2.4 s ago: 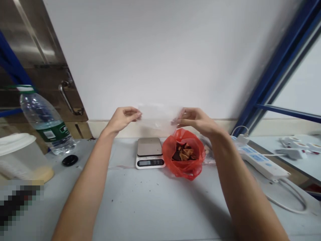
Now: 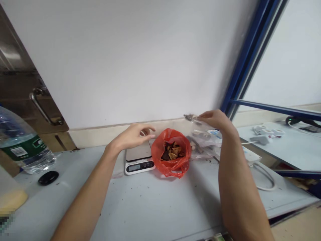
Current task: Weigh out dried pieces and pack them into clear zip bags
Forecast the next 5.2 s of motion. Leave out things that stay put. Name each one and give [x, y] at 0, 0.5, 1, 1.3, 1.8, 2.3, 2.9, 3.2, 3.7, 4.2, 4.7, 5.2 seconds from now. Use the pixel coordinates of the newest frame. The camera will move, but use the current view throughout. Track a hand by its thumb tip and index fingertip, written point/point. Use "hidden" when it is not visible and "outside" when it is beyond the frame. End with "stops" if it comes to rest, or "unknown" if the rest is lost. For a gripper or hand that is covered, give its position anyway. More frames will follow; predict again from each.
clear zip bag: [200, 123] [154, 126] [146, 132] [145, 142] [144, 144] [139, 142] [142, 147] [145, 142] [152, 127] [163, 129] [169, 135] [160, 129]
left hand: [155, 136]/[156, 132] [150, 119]/[144, 120] [141, 121]/[135, 118] [152, 138]/[148, 138] [147, 141]/[144, 148] [142, 139]/[142, 144] [145, 143]/[143, 147] [140, 136]/[140, 140] [143, 121]/[143, 119] [152, 124]/[147, 124] [164, 125]/[166, 124] [153, 116]/[152, 117]
right hand: [195, 121]/[196, 123] [158, 121]/[163, 128] [159, 135]/[167, 134] [148, 139]/[157, 138] [147, 141]/[155, 140] [151, 136]/[152, 139] [154, 139]/[156, 140] [162, 132]/[160, 132] [157, 135]/[154, 115] [180, 139]/[182, 139] [177, 137]/[174, 128] [173, 136]/[174, 135]

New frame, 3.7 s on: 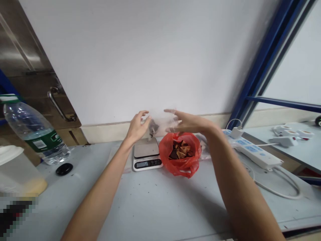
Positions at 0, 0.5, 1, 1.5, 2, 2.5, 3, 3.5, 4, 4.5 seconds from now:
clear zip bag: [161, 124] [172, 126] [179, 132] [171, 126] [137, 122] [109, 159] [114, 165] [125, 161] stops
clear zip bag: hidden hidden hidden hidden hidden hidden hidden hidden [215, 139] [191, 123]
left hand: [151, 118]/[151, 116] [160, 121]/[155, 121] [173, 122]/[175, 121] [161, 113]/[161, 114] [129, 127]/[123, 125] [105, 144]/[105, 143] [128, 157]/[131, 152] [153, 137]/[153, 138] [169, 140]/[164, 147] [172, 128]/[169, 117]
right hand: [165, 133]/[162, 112] [190, 137]/[192, 138] [186, 135]/[183, 125] [182, 134]/[183, 133] [152, 114]/[155, 115] [110, 169]/[111, 170] [116, 189]/[114, 179] [182, 127]/[181, 128] [206, 136]/[207, 134] [188, 124]/[190, 125]

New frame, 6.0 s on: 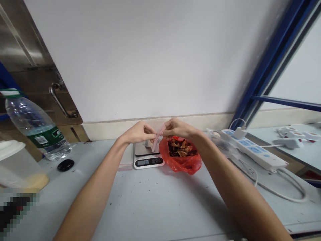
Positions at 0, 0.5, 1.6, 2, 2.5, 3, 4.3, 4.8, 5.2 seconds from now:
clear zip bag: [155, 139] [155, 137] [180, 130] [182, 130] [185, 119] [184, 120] [105, 134] [107, 160] [104, 164]
left hand: [156, 138]/[156, 143] [154, 128]/[155, 131] [177, 119]/[173, 118] [178, 120]/[177, 120] [174, 131]/[172, 119] [171, 130]/[171, 122] [105, 138]/[105, 138] [123, 152]/[127, 149] unknown
right hand: [158, 137]/[163, 137] [165, 132]/[159, 132] [188, 135]/[185, 128] [188, 133]/[189, 133] [189, 123]/[192, 125] [187, 121]/[191, 122] [129, 137]/[124, 138] [123, 169]/[121, 172] [126, 176]/[119, 179]

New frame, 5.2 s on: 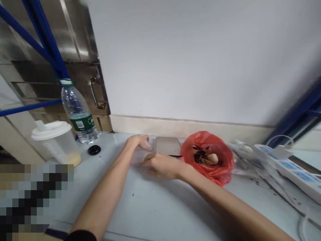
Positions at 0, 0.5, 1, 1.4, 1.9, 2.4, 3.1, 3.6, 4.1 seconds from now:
clear zip bag: hidden [248, 151] [252, 151] [248, 134] [198, 127] [195, 137] [190, 135] [197, 125] [208, 125]
right hand: [147, 170]/[140, 172] [246, 137]/[243, 135] [255, 152]/[256, 147] [247, 134]/[244, 125] [214, 124]/[206, 132] [191, 136]/[194, 136] [199, 131]/[203, 132] [197, 135]/[190, 118] [226, 145]/[223, 146]

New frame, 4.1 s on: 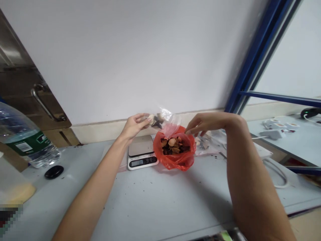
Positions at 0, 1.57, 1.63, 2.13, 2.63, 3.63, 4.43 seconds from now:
clear zip bag: [163, 120] [104, 124] [99, 134] [104, 162] [110, 164] [121, 160] [121, 160]
clear zip bag: hidden hidden hidden hidden hidden [209, 133] [156, 119]
left hand: [155, 119]/[151, 115] [100, 125]/[97, 124] [97, 128]/[94, 128] [108, 151]/[112, 149] [121, 158]/[125, 147] [172, 139]/[176, 142] [145, 109]/[142, 111]
right hand: [184, 135]/[184, 135] [126, 130]/[121, 129] [118, 139]/[111, 140] [111, 175]/[110, 177] [122, 174]/[116, 176] [207, 129]/[207, 127] [170, 125]/[174, 126]

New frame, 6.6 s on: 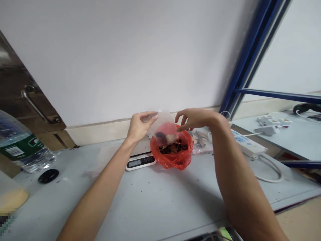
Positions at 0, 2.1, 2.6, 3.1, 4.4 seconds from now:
clear zip bag: [164, 129] [102, 169] [105, 164] stops
clear zip bag: hidden hidden [200, 138] [202, 138] [159, 119]
left hand: [160, 116]/[158, 114] [118, 160]/[121, 148] [143, 139]/[146, 132] [161, 138]/[163, 138] [155, 111]/[152, 118]

